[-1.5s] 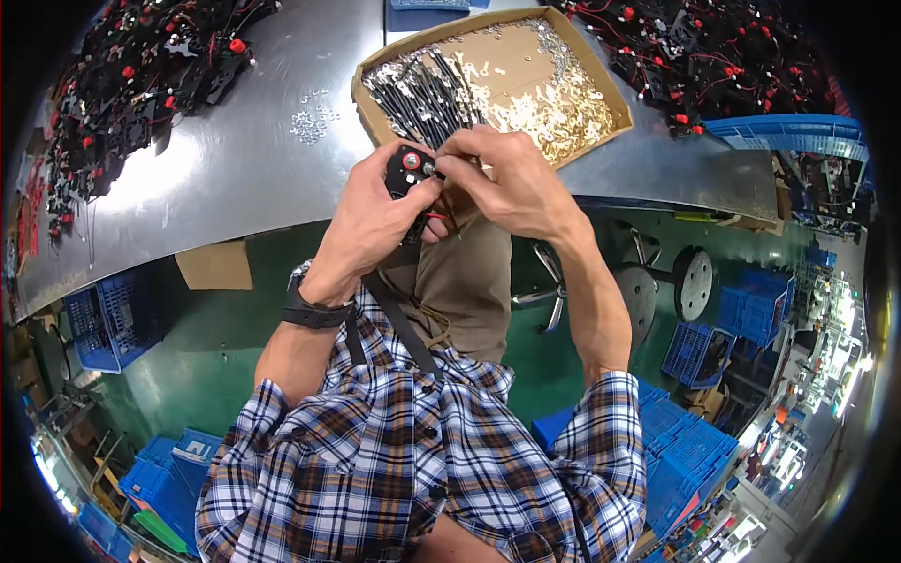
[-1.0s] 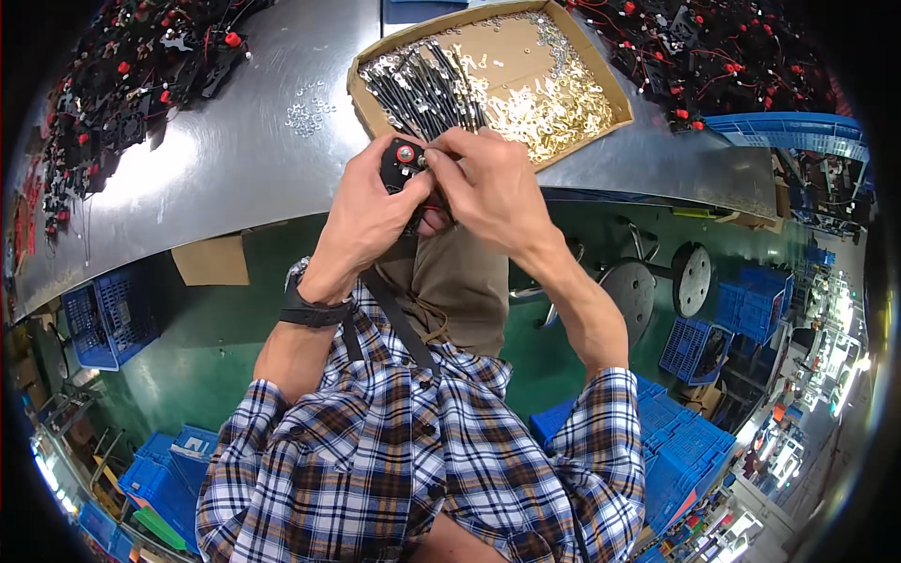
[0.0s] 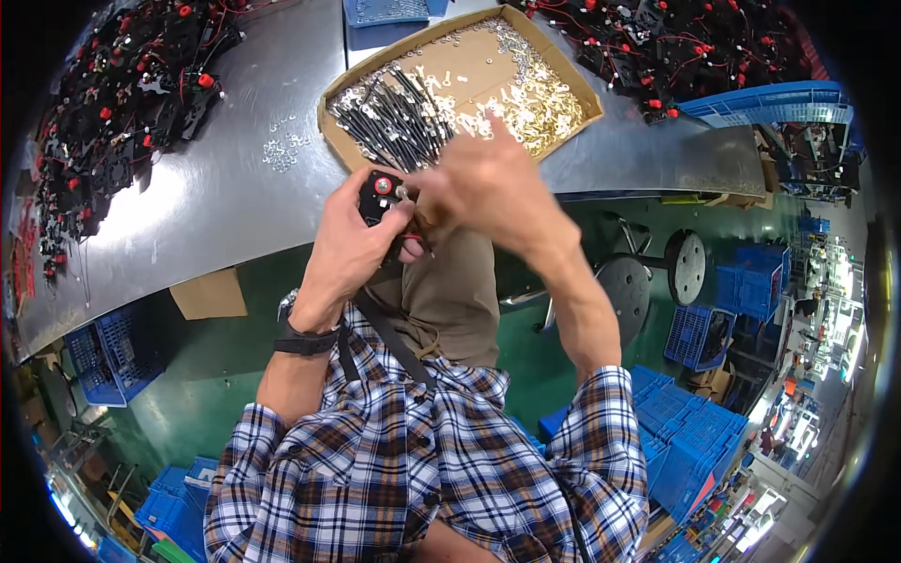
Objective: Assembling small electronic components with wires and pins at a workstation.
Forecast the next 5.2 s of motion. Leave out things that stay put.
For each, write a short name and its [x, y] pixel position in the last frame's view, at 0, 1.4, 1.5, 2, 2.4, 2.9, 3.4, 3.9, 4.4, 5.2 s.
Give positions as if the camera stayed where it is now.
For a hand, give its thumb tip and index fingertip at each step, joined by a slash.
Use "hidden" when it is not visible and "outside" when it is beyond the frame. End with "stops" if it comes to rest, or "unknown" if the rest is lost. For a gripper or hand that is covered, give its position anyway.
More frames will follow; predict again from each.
black terminal plate with red knob and red wire: [381, 201] [381, 194] [379, 194] [379, 205] [386, 202] [389, 203] [376, 202] [372, 195] [374, 199] [328, 187]
left hand: [409, 201]/[406, 187] [408, 191]/[401, 173] [405, 192]/[400, 173] [398, 194]/[405, 176] [399, 191]/[407, 177] [403, 192]/[409, 177] [398, 189]/[403, 178] [394, 193]/[395, 172] [392, 206]/[401, 171] [329, 171]/[333, 157]
right hand: [428, 187]/[439, 182] [395, 172]/[397, 172] [395, 172]/[397, 172] [499, 77]/[499, 70] [494, 55]/[498, 59] [481, 53]/[487, 54] [389, 180]/[394, 173] [397, 196]/[381, 175] [387, 206]/[396, 187] [441, 171]/[446, 151]

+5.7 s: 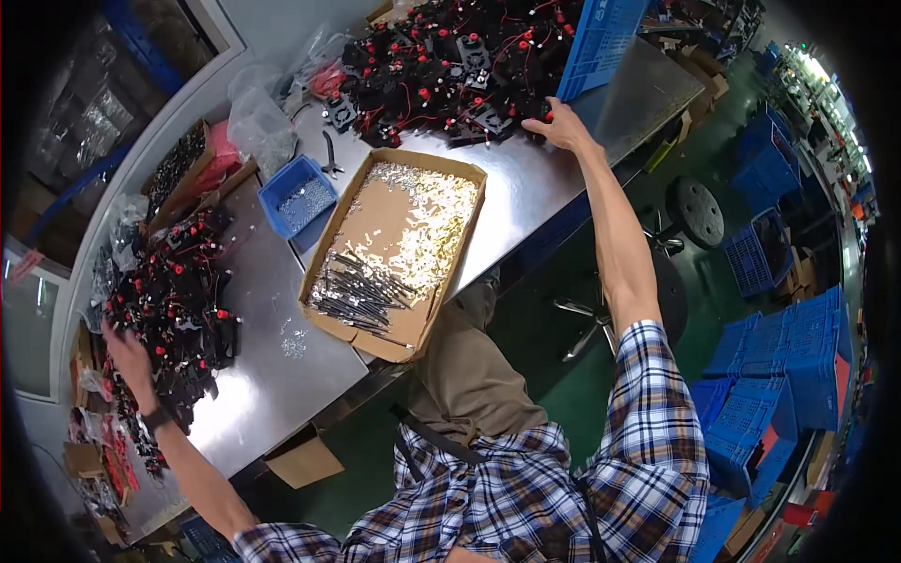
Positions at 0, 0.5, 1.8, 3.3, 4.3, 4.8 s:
black terminal plate with red knob and red wire: [539, 111] [502, 106] [343, 368] [317, 387] [331, 372] [335, 365]
left hand: [127, 331]/[108, 313] [246, 308]/[236, 285] [360, 358]/[348, 323] [339, 376]/[330, 362] [361, 360]/[348, 343] [364, 352]/[350, 336]
right hand: [523, 122]/[549, 98] [477, 133]/[498, 104] [367, 258]/[362, 250] [365, 352]/[357, 347] [358, 356]/[363, 347] [359, 347]/[366, 341]

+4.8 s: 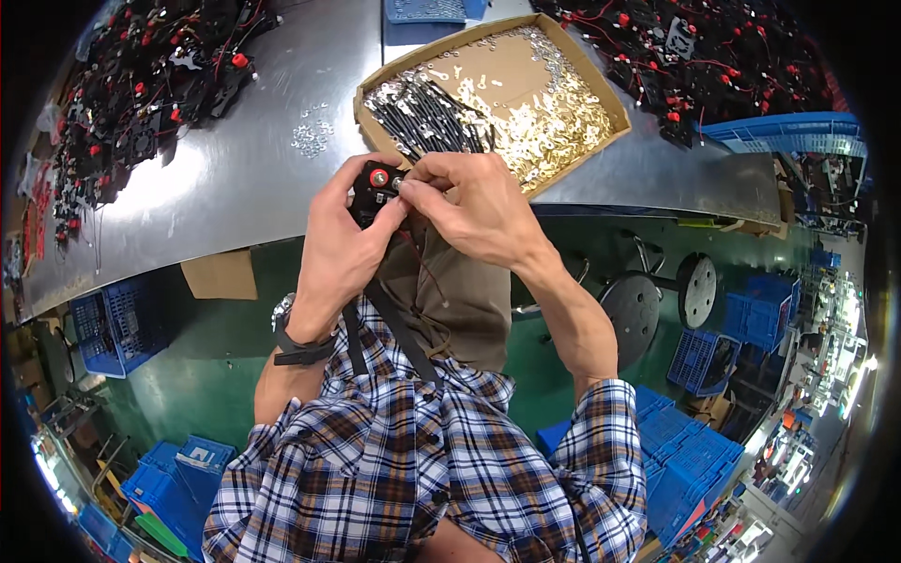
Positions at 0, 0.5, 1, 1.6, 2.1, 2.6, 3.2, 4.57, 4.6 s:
black terminal plate with red knob and red wire: [377, 193] [402, 183] [408, 178] [401, 176] [405, 177] [404, 177] [409, 178] stops
short black wire with ring terminal: [415, 232] [429, 217] [436, 213] hidden hidden hidden [436, 217] [450, 210] [450, 209]
left hand: [406, 197]/[398, 167] [429, 183]/[429, 163] [432, 178]/[431, 158] [433, 181]/[434, 163] [433, 181]/[431, 163] [432, 184]/[428, 166] [433, 182]/[428, 164] [438, 183]/[436, 164] [438, 183]/[435, 164]
right hand: [408, 188]/[413, 185] [476, 104]/[477, 99] [507, 57]/[504, 67] [426, 158]/[434, 158] [430, 162]/[436, 160] [431, 179]/[438, 163] [504, 136]/[511, 133] [511, 134]/[516, 136] [512, 135]/[516, 137]

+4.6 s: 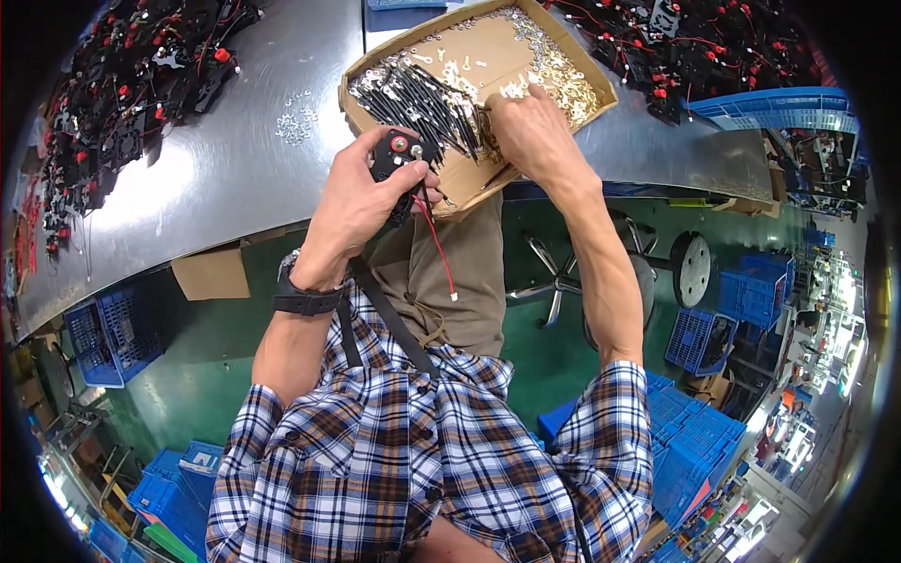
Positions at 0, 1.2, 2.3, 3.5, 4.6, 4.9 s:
black terminal plate with red knob and red wire: [400, 160] [393, 179] [390, 174] [381, 174] [347, 174] hidden
short black wire with ring terminal: [438, 190] [433, 191] [413, 213] [413, 215] hidden hidden
left hand: [425, 164]/[422, 145] [408, 170]/[424, 156] [404, 171]/[405, 140] [408, 170]/[408, 144] [347, 157]/[351, 136] unknown
right hand: [498, 114]/[503, 116] [452, 93]/[435, 77] [410, 144]/[416, 142] [411, 161]/[406, 150] [467, 145]/[478, 94] [634, 91]/[657, 96]

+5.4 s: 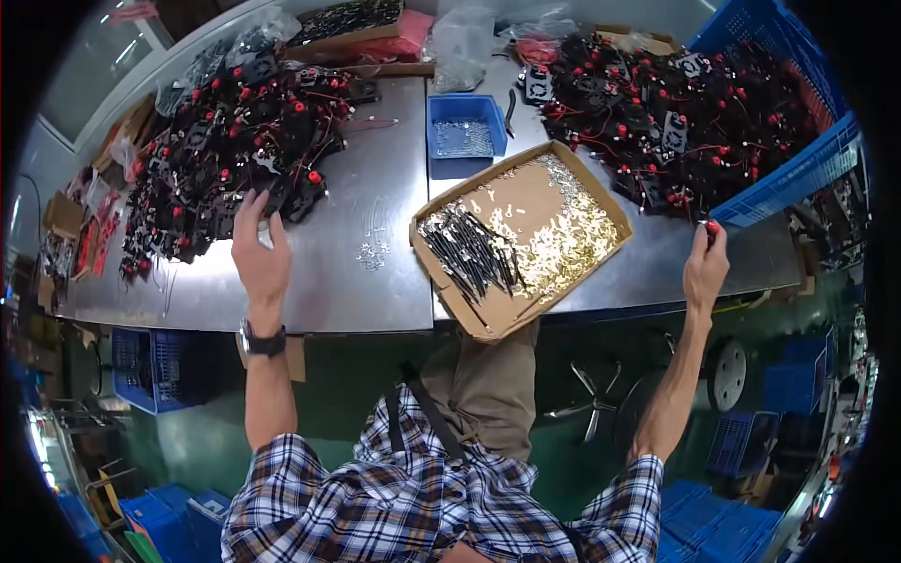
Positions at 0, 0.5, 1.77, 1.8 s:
black terminal plate with red knob and red wire: [710, 231] [441, 353] [430, 303] [430, 304]
left hand: [272, 215]/[263, 189] [461, 375]/[466, 319] [449, 301]/[450, 276] [449, 301]/[449, 276]
right hand: [699, 228]/[702, 222] [464, 343]/[460, 320] [494, 327]/[498, 319] [493, 328]/[496, 320]

